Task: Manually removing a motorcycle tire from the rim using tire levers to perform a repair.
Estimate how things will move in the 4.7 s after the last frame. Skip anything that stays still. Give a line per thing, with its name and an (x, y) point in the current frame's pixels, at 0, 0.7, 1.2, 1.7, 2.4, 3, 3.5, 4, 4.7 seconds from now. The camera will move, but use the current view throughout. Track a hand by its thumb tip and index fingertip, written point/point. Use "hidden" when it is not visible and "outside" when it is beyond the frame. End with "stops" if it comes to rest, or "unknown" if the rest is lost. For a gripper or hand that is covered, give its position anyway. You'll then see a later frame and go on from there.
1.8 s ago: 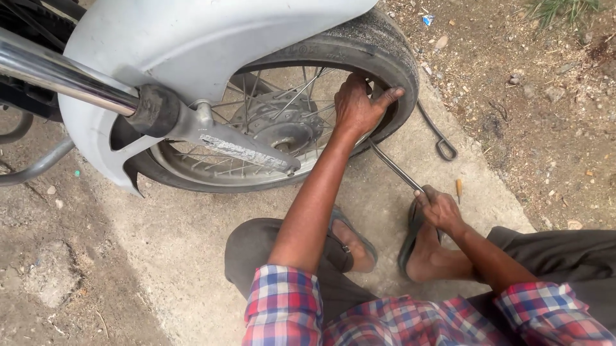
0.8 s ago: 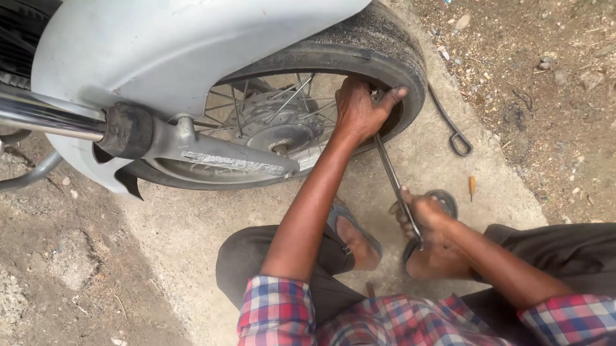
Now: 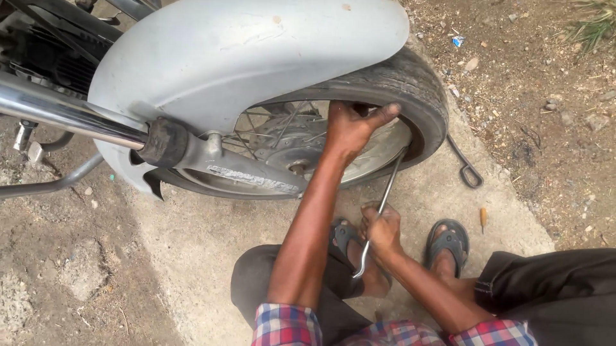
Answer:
chrome tire lever: (379, 213) (409, 178) (469, 165) (491, 134) (340, 186) (446, 177) (403, 181) (362, 185) (404, 200)
spoked motorcycle wheel with black tire: (303, 135) (295, 148) (296, 142) (303, 138) (294, 134) (290, 133) (306, 129) (300, 135) (271, 138)
left hand: (395, 113)/(366, 95) (284, 111)/(275, 90) (281, 104)/(270, 78) (285, 105)/(272, 81) (286, 98)/(281, 85) (291, 104)/(288, 91) (345, 81)/(350, 81) (324, 95)/(327, 70) (298, 95)/(289, 76)
right hand: (364, 210)/(363, 210) (403, 190)/(411, 182) (468, 171)/(471, 166) (470, 137)/(483, 141) (332, 188)/(329, 192) (442, 178)/(447, 185) unknown

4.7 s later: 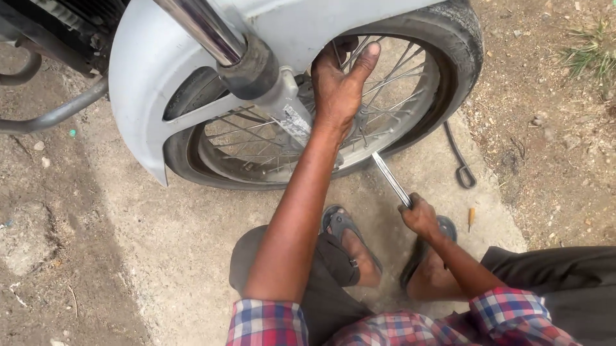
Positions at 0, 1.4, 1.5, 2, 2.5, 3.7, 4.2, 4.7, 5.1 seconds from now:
chrome tire lever: (404, 198) (524, 164) (529, 152) (487, 142) (504, 93) (490, 78) (505, 77) (517, 169) (513, 155)
spoked motorcycle wheel with black tire: (327, 96) (363, 104) (367, 98) (355, 102) (369, 99) (353, 94) (364, 82) (358, 98) (356, 92)
left hand: (379, 51)/(358, 38) (444, 108)/(442, 97) (448, 102)/(447, 92) (454, 107)/(451, 97) (426, 91)/(418, 69) (381, 62)/(372, 39) (374, 61)/(369, 36) (400, 62)/(377, 22) (406, 55)/(378, 31)
right hand: (399, 208)/(406, 208) (519, 165)/(514, 165) (523, 157)/(515, 159) (465, 149)/(468, 120) (477, 133)/(499, 63) (461, 115)/(488, 56) (476, 114)/(504, 58) (505, 177)/(508, 161) (507, 157)/(508, 164)

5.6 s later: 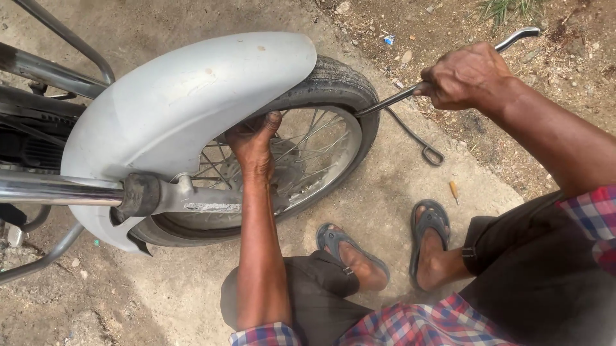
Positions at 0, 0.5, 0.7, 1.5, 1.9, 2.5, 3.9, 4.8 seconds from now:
chrome tire lever: (441, 79) (362, 180) (330, 193) (428, 142) (432, 120) (364, 194) (413, 143) (372, 212)
spoked motorcycle wheel with black tire: (258, 161) (260, 162) (263, 161) (262, 152) (270, 145) (259, 153) (270, 137) (247, 157)
left hand: (276, 116)/(253, 103) (274, 115)/(255, 103) (270, 115)/(256, 104) (274, 113)/(261, 107) (279, 112)/(252, 105) (279, 111)/(260, 105) (285, 111)/(274, 107) (279, 114)/(269, 108)
right hand: (419, 94)/(439, 91) (350, 187)/(361, 185) (321, 194)/(330, 186) (420, 143)/(427, 145) (421, 124)/(430, 129) (357, 186)/(361, 195) (395, 149)/(404, 148) (357, 214)/(364, 219)

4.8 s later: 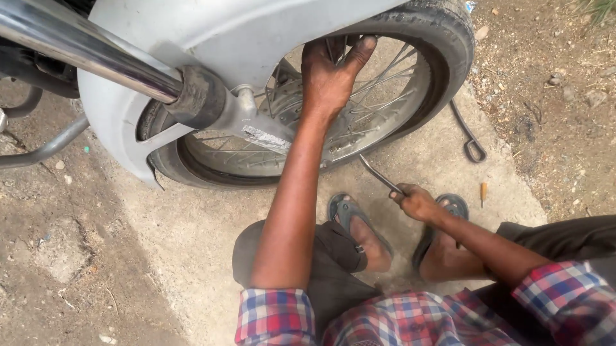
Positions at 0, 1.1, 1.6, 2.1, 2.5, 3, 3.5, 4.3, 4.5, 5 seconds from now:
chrome tire lever: (404, 195) (427, 161) (433, 167) (440, 163) (439, 149) (436, 144) (425, 163) (393, 197) (373, 191) (416, 214)
spoked motorcycle wheel with black tire: (308, 91) (342, 93) (332, 83) (306, 105) (304, 107) (310, 111) (316, 130) (328, 112) (327, 112) (336, 114)
left hand: (376, 45)/(353, 37) (356, 78)/(341, 78) (366, 48)/(345, 41) (428, 120)/(399, 82) (423, 120)/(386, 95) (425, 126)/(393, 115) (423, 134)/(399, 131) (418, 145)/(405, 106) (416, 138)/(406, 108) (420, 155)/(412, 131)
right hand: (388, 193)/(391, 200) (415, 163)/(419, 166) (415, 161)/(423, 163) (418, 157)/(423, 164) (410, 151)/(415, 155) (407, 152)/(412, 151) (399, 169)/(402, 169) (381, 189)/(374, 190) (367, 174)/(357, 173) (412, 221)/(406, 215)

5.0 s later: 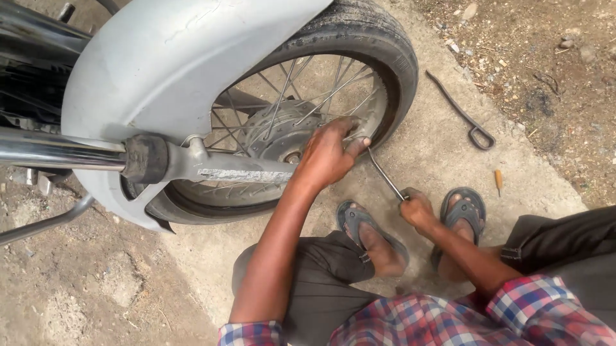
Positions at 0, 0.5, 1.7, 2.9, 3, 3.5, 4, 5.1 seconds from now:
chrome tire lever: (400, 196) (387, 202) (387, 202) (413, 168) (431, 166) (447, 112) (447, 81) (451, 138)
spoked motorcycle wheel with black tire: (277, 123) (260, 116) (269, 112) (270, 127) (270, 129) (268, 115) (270, 118) (266, 123)
left hand: (361, 143)/(352, 122) (225, 160)/(198, 149) (228, 147)/(201, 140) (380, 108)/(342, 81) (389, 97)/(351, 70) (394, 76)/(357, 75) (392, 76)/(354, 79) (355, 82)/(338, 59)
right hand: (403, 204)/(398, 198) (401, 169)/(405, 173) outside/(377, 27) (409, 176)/(407, 178) (422, 165)/(419, 168) (433, 119)/(433, 118) (425, 92)/(431, 90) (442, 150)/(449, 147)

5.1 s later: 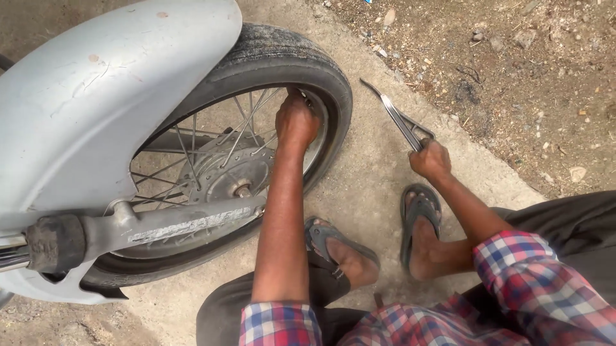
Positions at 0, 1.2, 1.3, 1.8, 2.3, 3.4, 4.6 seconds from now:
chrome tire lever: (416, 144) (392, 101) stops
spoked motorcycle wheel with black tire: (223, 161) (228, 162) (232, 164) (217, 153) (220, 167) (229, 178) (229, 182)
left hand: (310, 105)/(288, 83) (322, 126)/(312, 131) (324, 135)/(313, 137) (308, 170)/(305, 158) (318, 160)/(315, 154) (317, 162)/(317, 161) (316, 164)/(315, 161)
right hand: (409, 155)/(415, 150) (359, 96)/(344, 107) (358, 92)/(350, 104) (318, 97)/(332, 68) (319, 123)/(334, 89) (313, 123)/(317, 96) (315, 124)/(314, 99)

